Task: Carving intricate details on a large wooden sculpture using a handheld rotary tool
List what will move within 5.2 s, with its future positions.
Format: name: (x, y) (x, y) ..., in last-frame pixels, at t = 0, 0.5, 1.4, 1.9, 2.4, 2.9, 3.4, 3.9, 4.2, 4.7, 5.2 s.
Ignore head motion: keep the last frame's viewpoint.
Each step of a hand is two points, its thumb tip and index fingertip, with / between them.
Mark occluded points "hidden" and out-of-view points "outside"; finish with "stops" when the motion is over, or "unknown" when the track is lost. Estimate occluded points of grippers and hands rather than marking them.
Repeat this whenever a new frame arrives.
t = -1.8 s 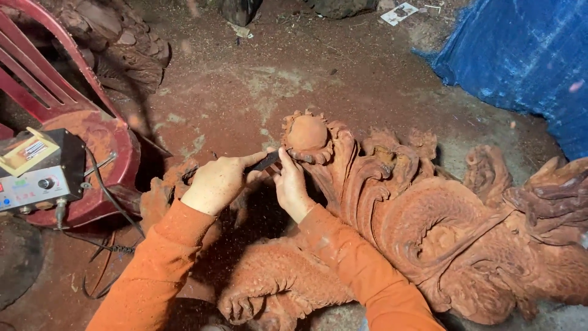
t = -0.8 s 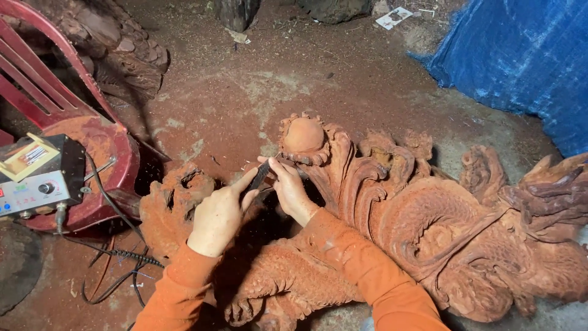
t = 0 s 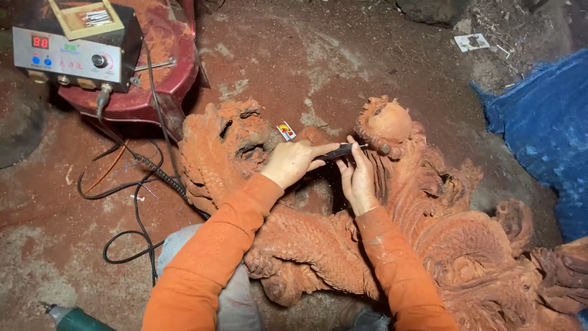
black handheld rotary carving tool: (334, 153) (334, 151) (356, 188) (359, 187) (361, 185) (360, 185) (360, 184) (363, 184) (363, 186) (337, 173) (348, 164)
left hand: (321, 161)/(336, 144) (321, 160)/(335, 141) (357, 205)/(347, 181) (360, 201)/(351, 180) (362, 199)/(354, 179) (362, 195)/(354, 176) (361, 196)/(354, 178) (363, 196)/(356, 179) (364, 197)/(357, 180) (335, 184)/(340, 164) (345, 175)/(347, 157)
right hand: (356, 144)/(350, 137) (359, 143)/(354, 134) (356, 164)/(351, 168) (353, 160)/(353, 172) (355, 160)/(354, 173) (355, 158)/(355, 171) (356, 160)/(355, 172) (359, 161)/(363, 179) (361, 162)/(366, 181) (356, 160)/(349, 166) (365, 154)/(353, 151)

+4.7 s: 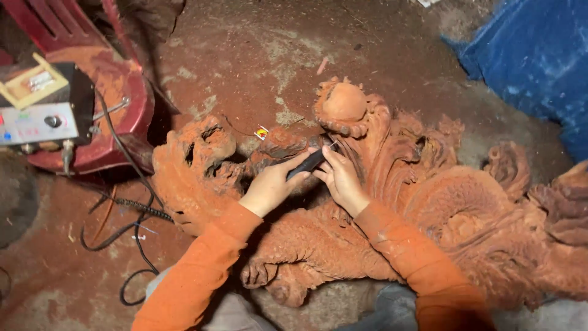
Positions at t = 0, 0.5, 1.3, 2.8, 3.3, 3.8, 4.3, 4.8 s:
black handheld rotary carving tool: (308, 164) (316, 153) (316, 149) (341, 176) (329, 173) (320, 166) stops
left hand: (306, 175)/(308, 154) (313, 165)/(314, 146) (312, 163)/(314, 140) (345, 207)/(328, 162) (332, 201)/(317, 166) (322, 183)/(316, 154) (319, 183)/(314, 157) (315, 176)/(312, 152)
right hand: (324, 147)/(319, 154) (332, 139)/(320, 138) (333, 135)/(323, 131) (353, 143)/(338, 151) (337, 143)/(326, 152) (332, 137)/(321, 145) (330, 139)/(322, 144) (330, 135)/(322, 137)

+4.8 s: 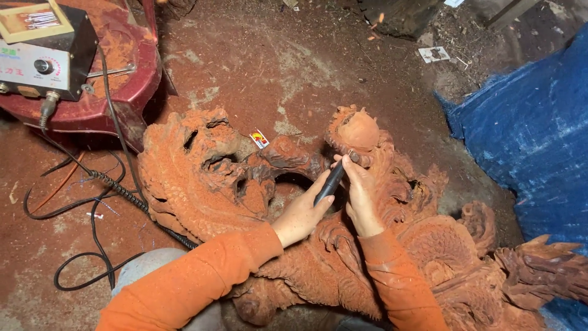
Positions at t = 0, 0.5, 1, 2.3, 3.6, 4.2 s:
black handheld rotary carving tool: (330, 183) (329, 181) (329, 174) (331, 178) (326, 195) (304, 170)
left hand: (329, 195)/(327, 172) (330, 192)/(328, 170) (330, 191)/(326, 170) (326, 200)/(329, 171) (327, 210)/(322, 186) (297, 182)/(305, 161)
right hand: (346, 157)/(337, 158) (347, 155)/(337, 157) (342, 148)/(332, 152) (344, 151)/(336, 153) (337, 168)/(330, 177) (327, 160)/(318, 159)

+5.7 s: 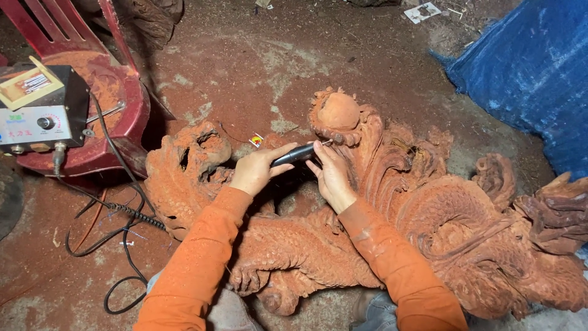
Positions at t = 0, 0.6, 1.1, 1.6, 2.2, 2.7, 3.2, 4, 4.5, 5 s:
black handheld rotary carving tool: (295, 155) (293, 156) (296, 190) (318, 190) (324, 180) stops
left hand: (290, 168)/(293, 145) (289, 167)/(291, 146) (299, 206)/(298, 180) (324, 207)/(303, 180) (329, 190)/(318, 169) (329, 189)/(319, 168) (328, 187)/(315, 164) stops
right hand: (316, 143)/(310, 143) (313, 141)/(308, 142) (304, 162)/(292, 173) (312, 165)/(312, 179) (317, 154)/(322, 168) (318, 153)/(322, 167) (318, 148)/(318, 159) stops

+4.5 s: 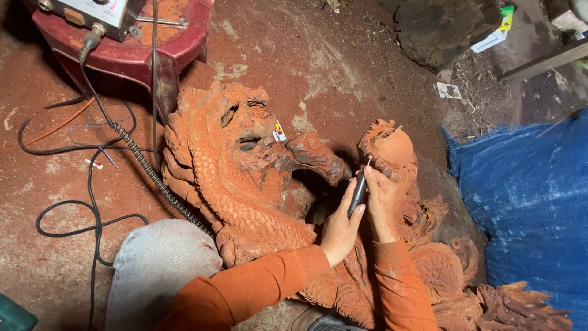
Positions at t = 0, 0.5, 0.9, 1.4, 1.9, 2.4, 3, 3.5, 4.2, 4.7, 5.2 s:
black handheld rotary carving tool: (357, 192) (357, 193) (357, 190) (358, 190) (352, 190) (332, 162) (334, 154) (331, 162) (336, 170) stops
left hand: (365, 205)/(356, 179) (364, 204)/(356, 179) (365, 204)/(357, 178) (365, 202)/(358, 177) (360, 201)/(351, 178) (339, 172)/(341, 149) (345, 165)/(348, 145) (335, 169)/(334, 152) (339, 178)/(337, 159) (334, 182)/(333, 164) (339, 184)/(336, 163)
right hand: (368, 168)/(360, 174) (367, 168)/(359, 174) (369, 166)/(360, 172) (371, 165)/(362, 172) (361, 166)/(354, 175) (351, 145)/(344, 139) (353, 139)/(344, 136) (346, 142)/(337, 146) (349, 151)/(341, 155) stops

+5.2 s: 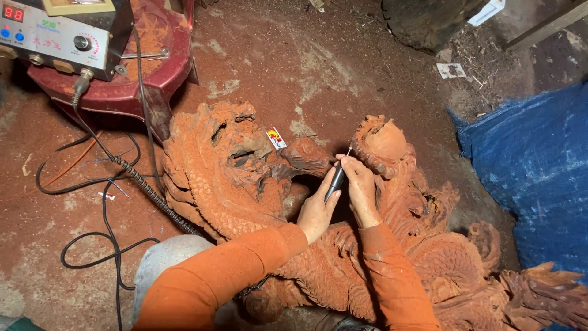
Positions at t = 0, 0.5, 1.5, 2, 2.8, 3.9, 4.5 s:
black handheld rotary carving tool: (334, 182) (334, 183) (335, 183) (335, 184) (323, 168) (326, 175) (327, 176)
left hand: (338, 191)/(333, 170) (339, 191)/(334, 169) (340, 193)/(336, 170) (342, 193)/(338, 170) (322, 177)/(325, 155) (328, 184)/(328, 161) (329, 185)/(328, 162)
right hand: (341, 159)/(334, 165) (342, 159)/(335, 162) (343, 158)/(337, 165) (342, 158)/(338, 169) (339, 151)/(334, 144) (340, 154)/(334, 157) (340, 157)/(335, 160)

